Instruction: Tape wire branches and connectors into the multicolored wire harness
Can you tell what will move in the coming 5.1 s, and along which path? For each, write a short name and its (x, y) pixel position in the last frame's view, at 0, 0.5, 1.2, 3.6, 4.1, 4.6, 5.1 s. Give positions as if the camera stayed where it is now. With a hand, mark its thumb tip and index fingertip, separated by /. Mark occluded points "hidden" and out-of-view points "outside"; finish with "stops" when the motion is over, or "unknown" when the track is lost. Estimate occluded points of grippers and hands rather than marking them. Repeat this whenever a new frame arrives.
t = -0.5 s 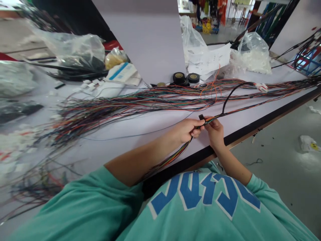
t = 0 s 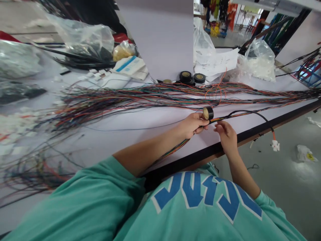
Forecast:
small black tape roll: (208, 113) (210, 120) hidden (255, 100) (254, 107) (253, 88) (240, 79)
wire harness with black branch and white connector: (207, 123) (204, 120) (203, 114) (213, 150) stops
left hand: (208, 122)/(207, 120) (206, 122)/(206, 119) (207, 115)/(204, 118) unknown
right hand: (214, 125)/(214, 123) (209, 122)/(214, 115) (203, 118)/(205, 125) (249, 105)/(246, 101) (255, 112)/(251, 106) (250, 94)/(248, 88) (232, 85)/(231, 84)

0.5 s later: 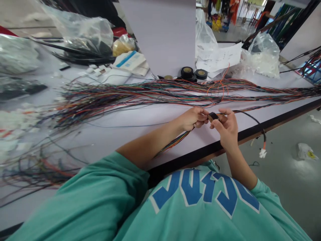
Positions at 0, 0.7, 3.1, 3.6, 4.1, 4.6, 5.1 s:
small black tape roll: (213, 118) hidden (257, 98) (257, 105) (256, 86) (243, 76) (245, 82)
wire harness with black branch and white connector: (207, 117) (206, 111) (215, 148) stops
left hand: (209, 119)/(209, 117) (210, 112)/(207, 116) unknown
right hand: (212, 120)/(217, 113) (205, 116)/(207, 122) (252, 103)/(248, 98) (257, 110)/(254, 103) (253, 91)/(251, 86) (235, 82)/(234, 81) (242, 84)/(242, 78)

